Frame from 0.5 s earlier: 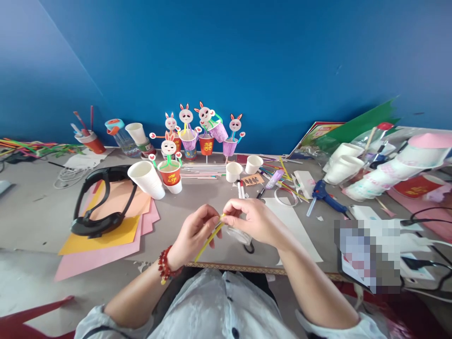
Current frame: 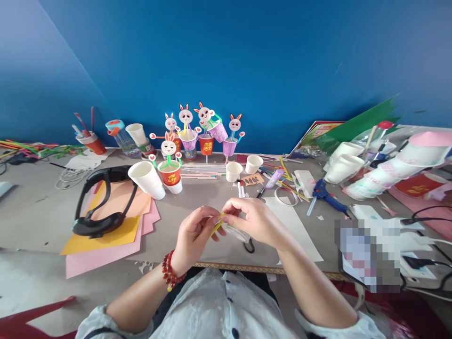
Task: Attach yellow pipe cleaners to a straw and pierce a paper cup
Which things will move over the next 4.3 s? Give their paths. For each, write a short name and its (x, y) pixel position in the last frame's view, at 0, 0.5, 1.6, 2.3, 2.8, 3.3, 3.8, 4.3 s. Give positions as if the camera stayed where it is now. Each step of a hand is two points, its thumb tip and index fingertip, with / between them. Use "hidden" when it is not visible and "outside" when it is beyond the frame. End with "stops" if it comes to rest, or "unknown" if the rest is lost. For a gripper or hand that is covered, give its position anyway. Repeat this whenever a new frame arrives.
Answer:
straw with yellow pipe cleaners: (215, 229) (218, 219) (210, 231) (214, 220) (181, 217) (185, 220) (213, 224) (219, 227)
clear tape roll: (237, 232) (237, 230) (232, 224) (227, 220) (227, 209) (232, 203) (230, 201) (225, 208)
left hand: (216, 219)/(218, 217) (221, 217)/(220, 221) (223, 218)/(221, 219) (221, 220)/(221, 222) (225, 226)/(224, 227) (225, 229)/(230, 227) (225, 224)/(225, 227) (224, 230)/(221, 233)
right hand: (223, 216)/(225, 220) (223, 215)/(226, 218) (226, 212)/(227, 218) (235, 209)/(238, 224) (226, 210)/(231, 214) (233, 201)/(236, 208) (232, 199)/(233, 207) (226, 199)/(233, 212)

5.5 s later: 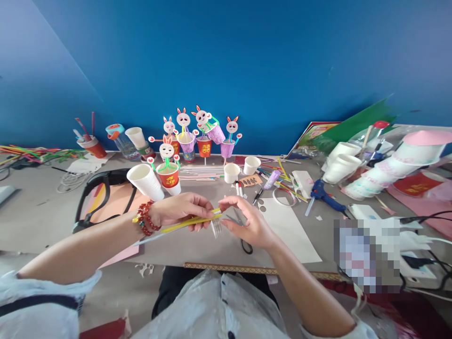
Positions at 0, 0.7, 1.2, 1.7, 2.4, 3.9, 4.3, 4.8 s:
straw with yellow pipe cleaners: (188, 223) (188, 222) (186, 228) (186, 227) (219, 212) (214, 202) (210, 224) (209, 228)
clear tape roll: (217, 225) (221, 220) (221, 229) (224, 233) (223, 224) (234, 210) stops
left hand: (216, 216)/(211, 219) (217, 216)/(212, 218) (220, 224)/(216, 226) (220, 223)/(218, 218) (213, 215)/(225, 205) (217, 204)/(223, 202) (217, 205)/(224, 205) (215, 206)/(222, 211)
right hand: (223, 222)/(220, 203) (227, 216)/(224, 205) (232, 223)/(220, 223) (232, 228)/(220, 226) (235, 219)/(223, 216) (225, 210)/(235, 215) (225, 207)/(237, 214) (224, 204)/(237, 212)

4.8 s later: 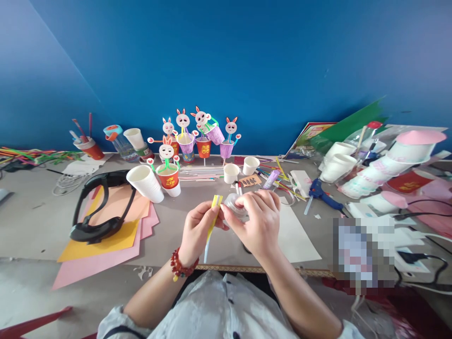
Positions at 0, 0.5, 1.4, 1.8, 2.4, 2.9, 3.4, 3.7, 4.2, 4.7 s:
straw with yellow pipe cleaners: (211, 228) (212, 224) (210, 230) (217, 212) (213, 209) (210, 207) (217, 205) (216, 218) (212, 230) (213, 232)
clear tape roll: (235, 207) (234, 205) (235, 208) (237, 209) (226, 213) (228, 209) (237, 206) (236, 205) (233, 206) (233, 206)
left hand: (217, 207)/(224, 211) (217, 209)/(222, 209) (215, 209)/(222, 219) (220, 209)/(224, 217) (210, 214)/(217, 205) (215, 207)/(218, 200) (219, 208)/(221, 205) (222, 208)/(224, 205) (218, 200)/(218, 202) (216, 200)/(217, 202)
right hand: (226, 204)/(239, 212) (223, 204)/(238, 211) (225, 209)/(222, 201) (227, 209)/(226, 209) (223, 218)/(228, 210) (220, 213)/(232, 218) (228, 205)/(238, 213) stops

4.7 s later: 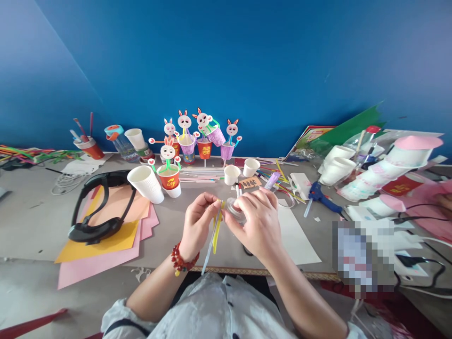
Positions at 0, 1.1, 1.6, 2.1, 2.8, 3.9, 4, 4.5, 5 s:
straw with yellow pipe cleaners: (215, 234) (215, 232) (215, 232) (214, 216) (210, 213) (213, 225) (212, 226) (211, 226) (212, 231)
left hand: (218, 202)/(219, 204) (221, 209)/(220, 198) (220, 209)/(217, 194) (221, 213)/(221, 204) (215, 210)/(217, 203) (214, 203)/(214, 201) (215, 203)/(215, 200) (218, 206)/(216, 202) (218, 206)/(216, 203)
right hand: (228, 207)/(238, 215) (229, 208)/(239, 216) (227, 209)/(229, 202) (223, 211)/(227, 205) (223, 215)/(228, 214) (228, 210)/(230, 210) (228, 209)/(230, 209) (226, 209)/(229, 208) (223, 210)/(227, 206)

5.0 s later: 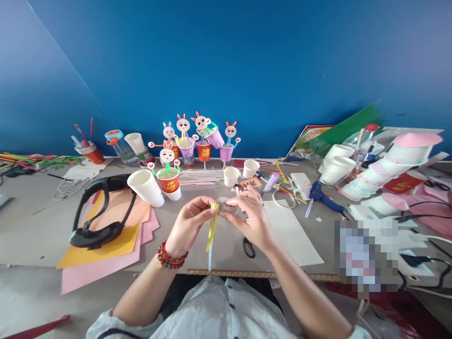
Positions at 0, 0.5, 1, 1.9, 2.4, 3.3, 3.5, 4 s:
straw with yellow pipe cleaners: (212, 234) (212, 230) (211, 225) (212, 223) (216, 226) (212, 224) (209, 221) (213, 233)
clear tape roll: (228, 208) (230, 204) (228, 197) (228, 196) (231, 197) (225, 194) (223, 191) (231, 199)
black-handled scissors: (249, 246) (249, 246) (249, 246) (242, 229) (234, 231) (245, 233) (246, 240) (242, 241)
left hand: (217, 209)/(216, 206) (216, 206)/(217, 204) (216, 193)/(213, 193) (217, 197)/(214, 197) (220, 198)/(217, 199) (214, 194)/(212, 196) (212, 194)/(209, 194) (224, 214)/(221, 211)
right hand: (223, 213)/(226, 208) (226, 209)/(227, 202) (249, 228)/(258, 227) (242, 241)/(243, 249) (230, 234)/(234, 246) (240, 236)/(248, 245) (245, 245)/(253, 248) (236, 212)/(230, 193)

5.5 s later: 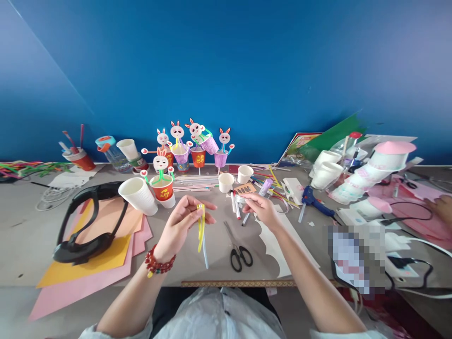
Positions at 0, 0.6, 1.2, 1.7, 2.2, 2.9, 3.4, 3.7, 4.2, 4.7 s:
straw with yellow pipe cleaners: (202, 234) (208, 236) (207, 236) (207, 236) (206, 246) (210, 250) (208, 252) (206, 252) (205, 253) (209, 257)
clear tape roll: (244, 202) (233, 205) (220, 209) (219, 211) (219, 215) (222, 218) (221, 219) (219, 218) (218, 218) (219, 222)
left hand: (202, 208)/(199, 208) (213, 206)/(210, 208) (212, 206)/(210, 209) (211, 206)/(209, 208) (206, 208)/(205, 208) (208, 211)/(207, 211) (206, 210)/(205, 210) (204, 209)/(203, 210) (204, 209)/(202, 212) (206, 216)/(204, 216)
right hand: (245, 199)/(240, 196) (238, 205)/(241, 206) (223, 210)/(227, 210) (220, 210)/(225, 212) (226, 221)/(223, 217) (227, 223)/(226, 220) (228, 224)/(225, 221) (226, 224)/(222, 221) (226, 224)/(221, 219) (229, 224)/(226, 223)

